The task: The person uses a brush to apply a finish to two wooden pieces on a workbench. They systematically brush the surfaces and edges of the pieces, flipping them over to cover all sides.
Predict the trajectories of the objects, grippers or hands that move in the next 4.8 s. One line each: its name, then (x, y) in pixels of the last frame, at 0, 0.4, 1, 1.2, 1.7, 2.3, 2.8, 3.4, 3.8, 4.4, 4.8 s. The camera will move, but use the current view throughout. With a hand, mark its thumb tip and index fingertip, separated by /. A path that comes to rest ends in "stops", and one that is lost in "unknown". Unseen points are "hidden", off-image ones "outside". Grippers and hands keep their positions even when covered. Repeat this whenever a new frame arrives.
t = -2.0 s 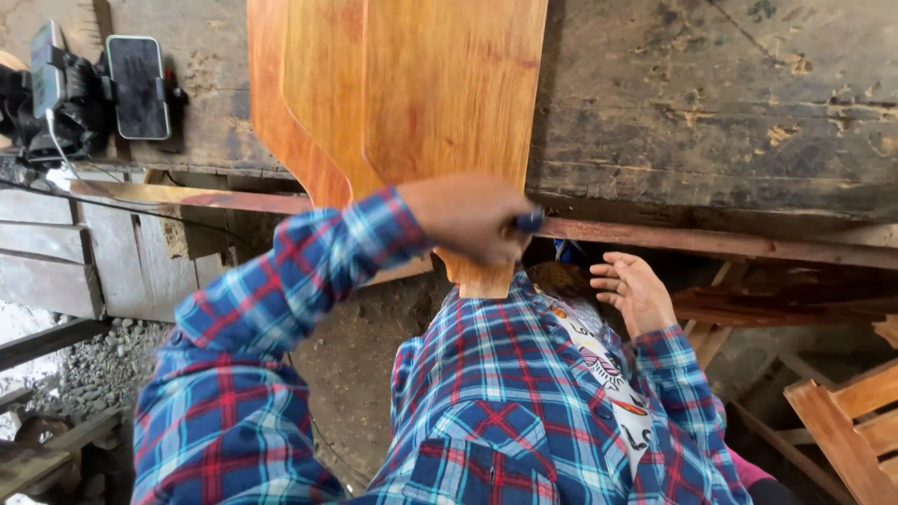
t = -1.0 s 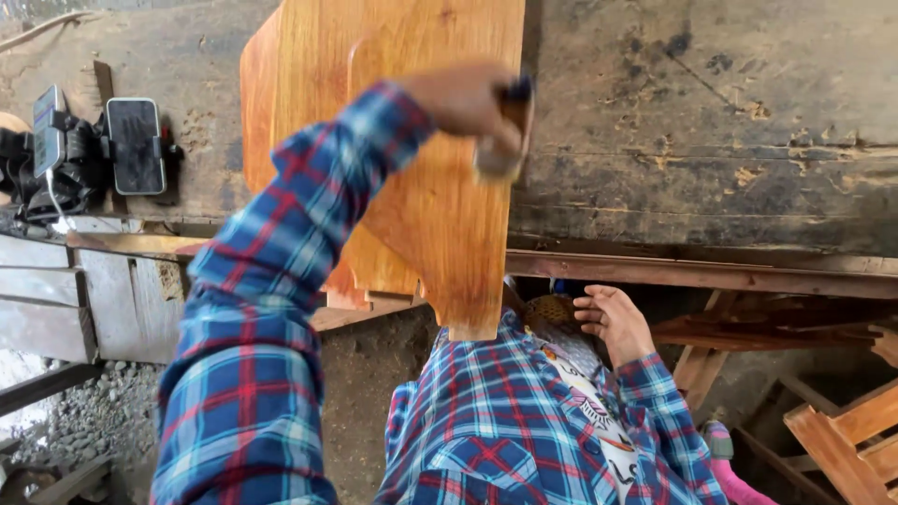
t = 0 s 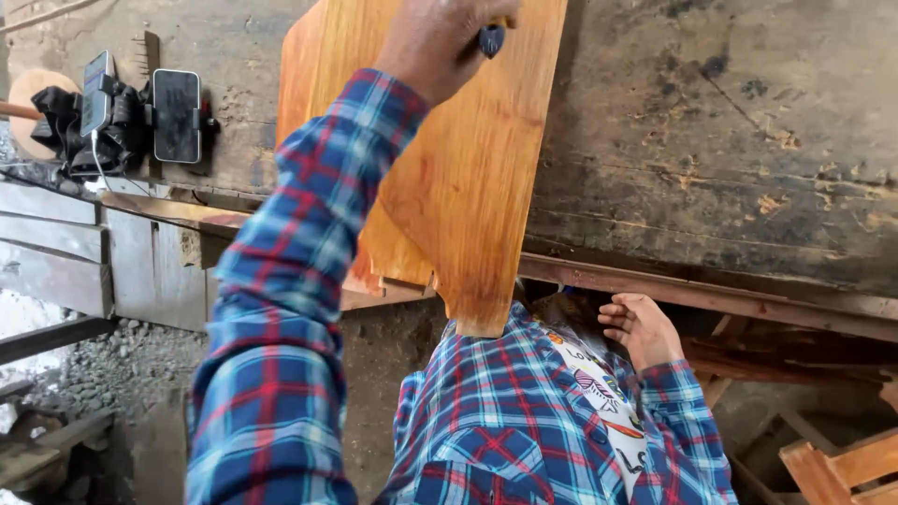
paintbrush with yellow and blue handle: (494, 31) (438, 284) (381, 197) (432, 309) (474, 263) (525, 191) (428, 243) (371, 335) (271, 184) (310, 293) (339, 292)
left hand: (476, 47)/(506, 37) (438, 311)/(451, 296) (393, 223)/(400, 227) (439, 329)/(443, 331) (499, 279)/(503, 259) (512, 209)/(521, 223) (452, 266)/(451, 268) (394, 342)/(398, 336) (271, 206)/(276, 160) (308, 304)/(320, 304) (348, 313)/(361, 311)
right hand: (628, 296)/(617, 299) (627, 263)/(616, 261) (615, 269)/(604, 267) (619, 262)/(610, 262) (637, 284)/(628, 282) (669, 297)/(659, 297) (641, 275)/(632, 274) (595, 266)/(588, 263) (530, 281)/(530, 277) (520, 297)/(527, 292) (522, 322)/(527, 311)

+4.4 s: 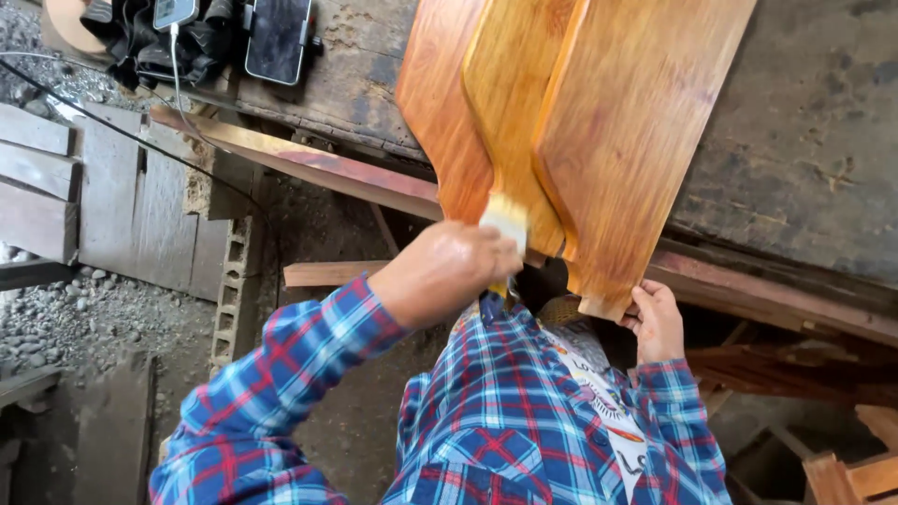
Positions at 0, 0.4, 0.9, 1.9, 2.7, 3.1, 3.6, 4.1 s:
paintbrush with yellow and blue handle: (500, 250) (525, 253) (538, 404) (659, 254) (676, 271) outside (678, 241) outside
left hand: (495, 262)/(512, 263) (531, 277)/(547, 277) (554, 415)/(559, 404) (673, 278)/(663, 252) (675, 258)/(695, 265) outside (679, 253)/(709, 249) outside
right hand: (635, 288)/(636, 284) (633, 313)/(633, 303) (671, 383)/(666, 371) (657, 370)/(654, 359) (640, 377)/(637, 369) (628, 379)/(623, 370) (624, 359)/(622, 351) (628, 354)/(626, 345)

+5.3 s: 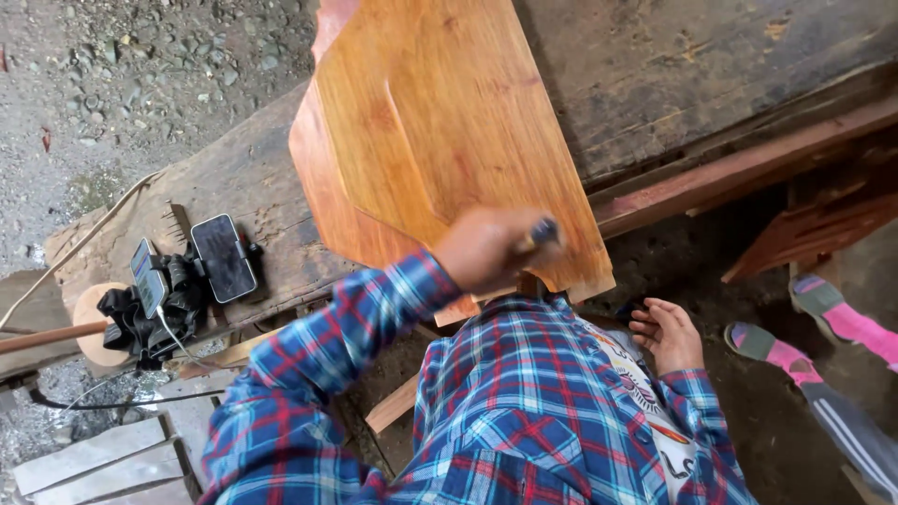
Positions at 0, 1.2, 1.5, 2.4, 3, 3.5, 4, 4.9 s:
paintbrush with yellow and blue handle: (535, 240) (573, 220) (390, 35) (374, 189) (514, 234) (468, 7) (626, 172) (632, 283)
left hand: (549, 241)/(545, 231) (581, 231)/(582, 219) (386, 54)/(405, 27) (386, 204)/(395, 191) (545, 249)/(539, 241) (463, 16)/(465, 12) (616, 190)/(644, 166) (624, 293)/(637, 280)
right hand: (655, 309)/(649, 302) (657, 308)/(652, 304) (656, 305)/(651, 299) (653, 297)/(649, 291) (659, 301)/(656, 294) (685, 341)/(677, 338) (688, 331)/(679, 328) (683, 324)/(680, 319)

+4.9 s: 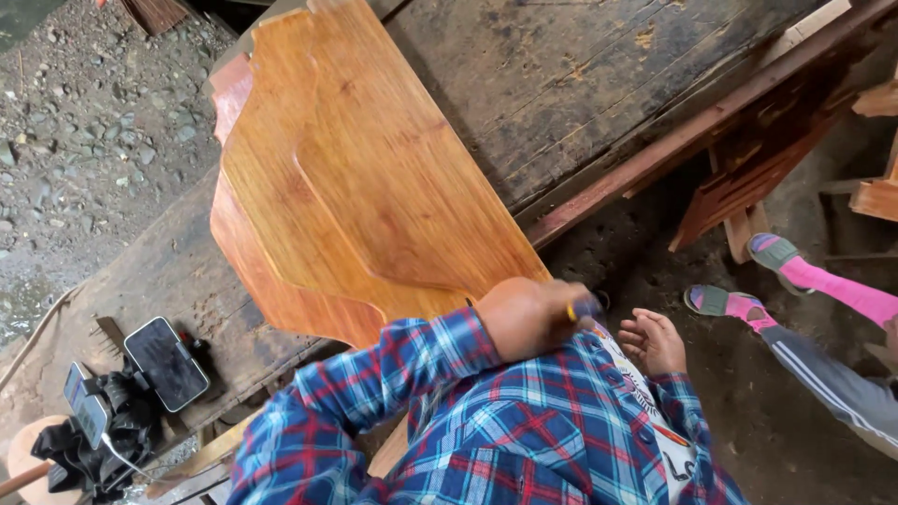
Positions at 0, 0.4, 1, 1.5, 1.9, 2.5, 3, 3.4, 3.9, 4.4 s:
paintbrush with yellow and blue handle: (578, 309) (351, 124) (422, 229) (461, 221) (474, 222) (271, 214) (313, 208) (326, 202) (368, 184) (461, 149)
curved varnished wooden board: (393, 168) (393, 168) (393, 168) (393, 168) (393, 168) (388, 167) (393, 161) (405, 170) (427, 158) (463, 128)
left hand: (573, 319)/(582, 305) (375, 135)/(366, 124) (446, 233)/(418, 232) (451, 217)/(463, 214) (499, 222)/(491, 211) (245, 206)/(246, 213) (286, 199)/(293, 204) (298, 197)/(308, 198) (342, 170)/(348, 173) (443, 133)/(442, 139)
right hand: (642, 316)/(639, 311) (626, 314)/(623, 310) (611, 319)/(608, 313) (605, 332)/(603, 328) (555, 333)/(571, 285) (522, 312)/(520, 280) (525, 307)/(524, 279) (538, 307)/(534, 275) (565, 301)/(554, 261) (628, 252)/(612, 205)

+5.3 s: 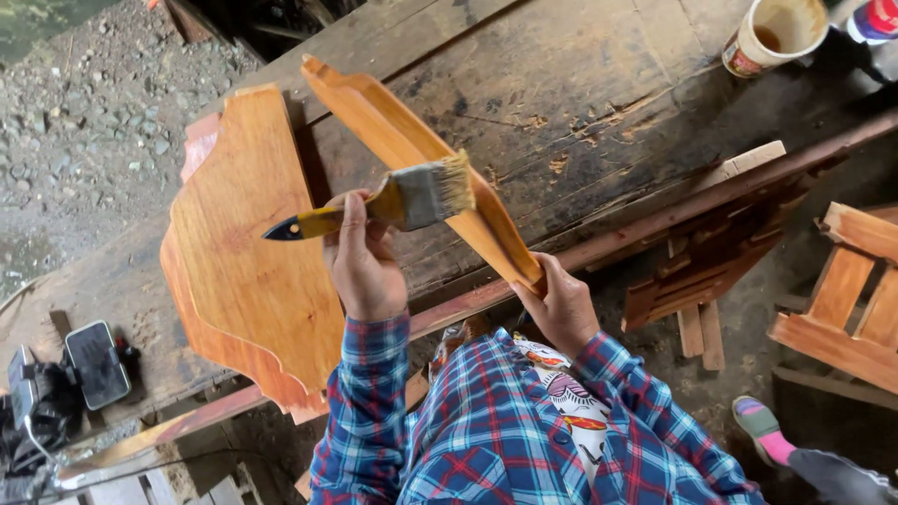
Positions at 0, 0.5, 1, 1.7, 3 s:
paintbrush with yellow and blue handle: (382, 206) (357, 291) (516, 284) (573, 213) (538, 127)
curved varnished wooden board: (428, 166) (481, 188) (479, 181) (484, 179) (501, 187)
left hand: (350, 198)/(356, 203) (338, 286)/(341, 289) (525, 282)/(519, 277) (580, 221)/(582, 205) (551, 136)/(550, 126)
right hand: (512, 286)/(528, 256) (550, 295)/(561, 276) (584, 268)/(583, 263) (615, 301)/(598, 305) (594, 316)/(577, 298)

